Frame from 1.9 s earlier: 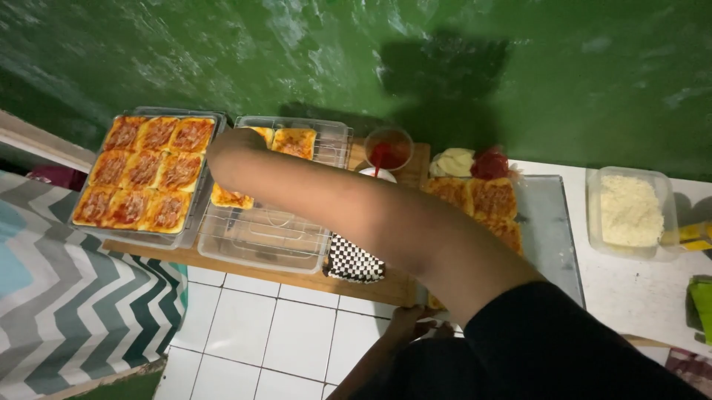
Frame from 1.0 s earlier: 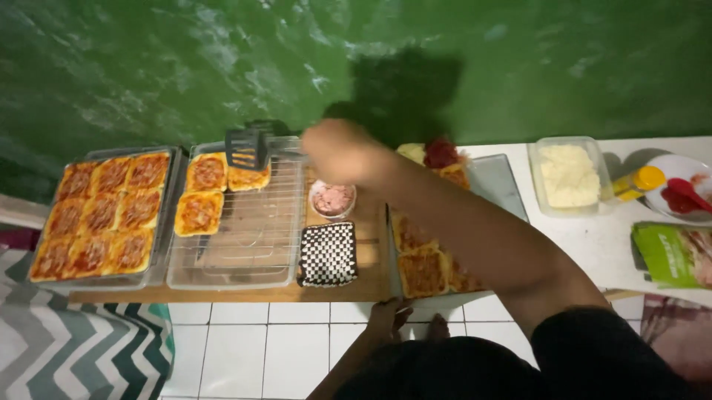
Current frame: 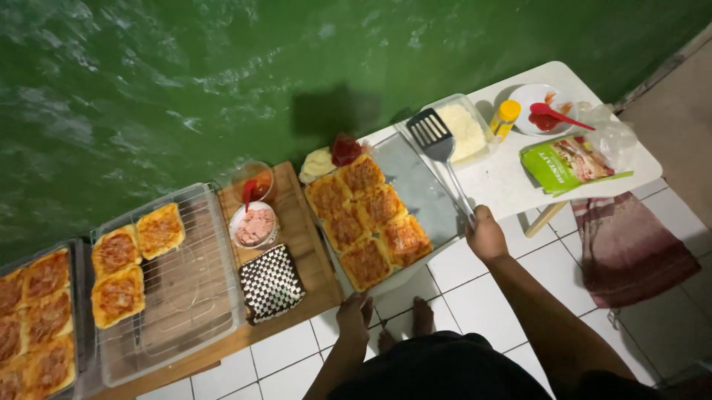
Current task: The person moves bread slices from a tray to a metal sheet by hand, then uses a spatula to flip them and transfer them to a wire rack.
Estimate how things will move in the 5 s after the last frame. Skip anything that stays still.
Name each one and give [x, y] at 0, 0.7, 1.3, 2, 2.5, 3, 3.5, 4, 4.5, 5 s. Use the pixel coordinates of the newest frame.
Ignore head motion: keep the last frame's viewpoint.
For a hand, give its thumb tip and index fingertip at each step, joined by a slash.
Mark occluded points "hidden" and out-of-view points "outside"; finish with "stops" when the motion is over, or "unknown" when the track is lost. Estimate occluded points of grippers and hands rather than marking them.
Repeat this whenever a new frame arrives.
black slotted spatula with metal handle: [447, 164] [477, 174] [496, 186] [461, 156] [456, 154] [513, 170] [580, 243] [573, 270] [536, 251] [556, 227]
metal baking sheet with pizza breads: [384, 211] [387, 216] [399, 221] [396, 221] [395, 227] [406, 231] [430, 242] [435, 256] [427, 242] [418, 227]
square pizza bread slice: [363, 176] [372, 177] [383, 181] [382, 180] [379, 187] [399, 180] [449, 192] [461, 214] [453, 205] [450, 198]
left hand: [360, 297]/[357, 293] [351, 299]/[356, 296] [351, 297]/[351, 293] [347, 301]/[353, 295] [350, 306]/[349, 301] [360, 308]/[350, 293] [338, 274]/[347, 267] [347, 271]/[351, 265] [343, 234]/[353, 229] [325, 204]/[332, 210]
right hand: [465, 223]/[475, 215] [472, 236]/[484, 234] [483, 249]/[495, 252] [459, 211]/[469, 212] [457, 213]/[464, 212] [479, 234]/[488, 233] [502, 282]/[512, 284] [501, 303]/[509, 306] [484, 297]/[490, 299] [495, 268]/[505, 266]

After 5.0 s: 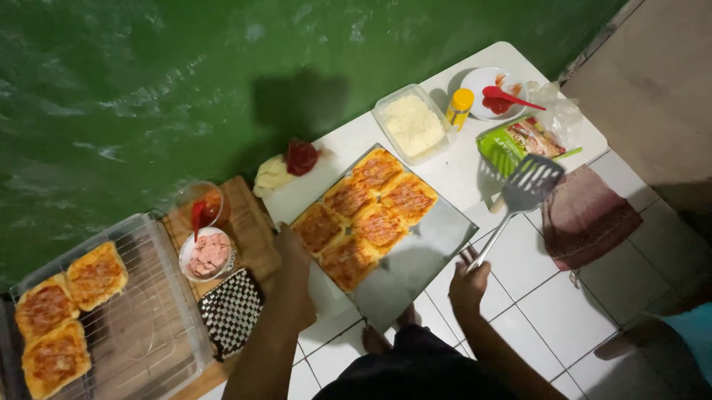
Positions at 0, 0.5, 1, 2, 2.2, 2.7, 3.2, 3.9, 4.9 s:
black slotted spatula with metal handle: [511, 214] [502, 196] [484, 197] [439, 260] [429, 237] [420, 260] [406, 253] [400, 245] [395, 229]
metal baking sheet with pizza breads: [382, 232] [363, 229] [354, 228] stops
square pizza bread slice: [408, 199] [397, 199] stops
left hand: [282, 223]/[291, 226] [270, 204]/[274, 209] [305, 248]/[306, 249] [325, 316]/[338, 313] [330, 315]/[340, 312] [335, 313]/[345, 316] [337, 311]/[346, 317] [335, 310]/[341, 323] [339, 313]/[341, 326]
right hand: [460, 263]/[470, 259] [466, 250]/[472, 248] [458, 250]/[462, 248] [502, 296]/[484, 275] [488, 307]/[477, 285] [450, 346]/[454, 300] [431, 343]/[437, 301] [450, 330]/[454, 291] [412, 315]/[418, 270]

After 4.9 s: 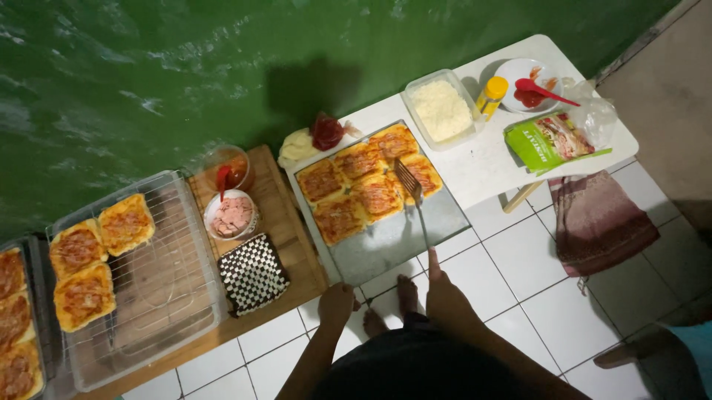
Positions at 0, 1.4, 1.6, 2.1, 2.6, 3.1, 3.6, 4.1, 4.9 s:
black slotted spatula with metal handle: [418, 204] [407, 207] [406, 205] [404, 202] [404, 199] [405, 199] [407, 210] [405, 188] [397, 194]
right hand: [427, 290]/[437, 248] [409, 283]/[422, 248] [410, 283]/[421, 246] [414, 280]/[424, 238] [410, 276]/[421, 236] [413, 273]/[418, 235] [419, 290]/[425, 249] [424, 266]/[426, 225] [408, 270]/[415, 226]

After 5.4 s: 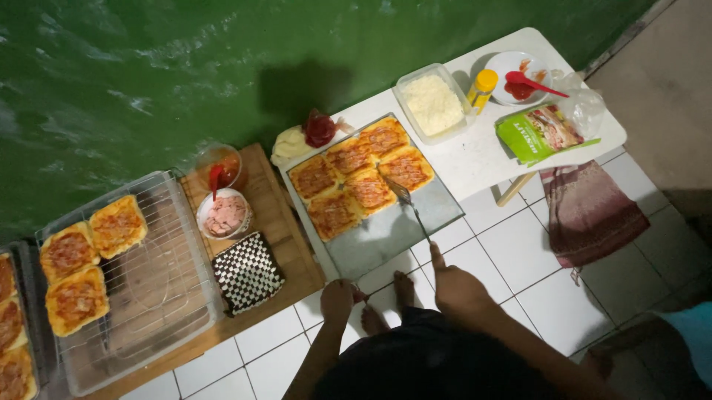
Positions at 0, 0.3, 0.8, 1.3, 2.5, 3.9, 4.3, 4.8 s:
black slotted spatula with metal handle: [414, 210] [467, 223] [460, 223] [466, 224] [432, 226] [454, 201] [448, 204] [447, 204]
right hand: [444, 288]/[440, 244] [499, 271]/[487, 243] [504, 245]/[486, 233] [504, 249]/[490, 237] [459, 260]/[447, 244] [493, 214]/[473, 206] [483, 220]/[464, 212] [480, 219]/[463, 211]

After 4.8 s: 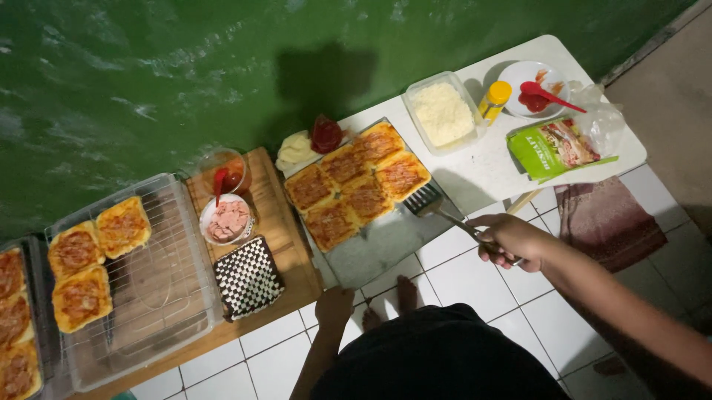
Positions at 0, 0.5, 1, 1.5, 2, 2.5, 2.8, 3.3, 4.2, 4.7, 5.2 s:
black slotted spatula with metal handle: [449, 218] [443, 218] [452, 213] [449, 209] [435, 219] [419, 218] [426, 217] [434, 208] [426, 202] stops
left hand: [347, 302]/[345, 298] [347, 301]/[346, 295] [348, 303]/[345, 297] [346, 299]/[345, 296] [348, 291]/[341, 295] [342, 295]/[343, 292] [342, 295]/[343, 293] [348, 291]/[340, 299] [346, 289]/[339, 299] stops
right hand: [482, 236]/[466, 226] [473, 238]/[460, 227] [486, 234]/[471, 220] [481, 228]/[467, 216] [464, 242]/[451, 228] [442, 245]/[434, 231] [452, 247]/[442, 233] [465, 234]/[455, 219] [453, 230]/[443, 214] [455, 238]/[443, 222] [460, 242]/[446, 225]

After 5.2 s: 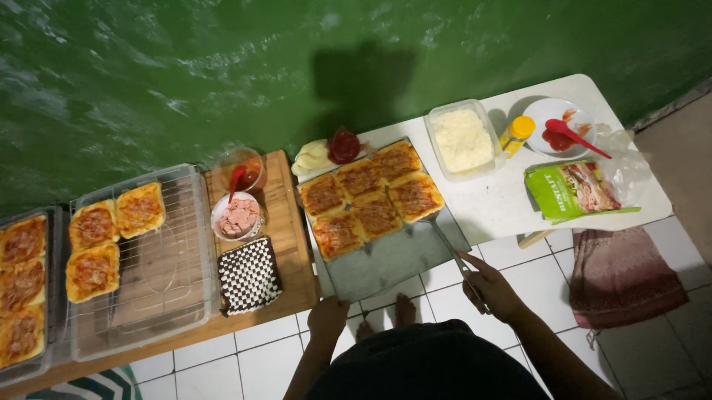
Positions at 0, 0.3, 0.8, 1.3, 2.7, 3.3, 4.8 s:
black slotted spatula with metal handle: [438, 230] [454, 246] [476, 199] [446, 179] [423, 181] [411, 176] [398, 178]
right hand: [469, 273]/[457, 253] [489, 283]/[475, 265] [549, 256]/[528, 233] [502, 199]/[475, 185] [453, 198]/[457, 197] [449, 195]/[451, 196] [430, 200]/[432, 197]

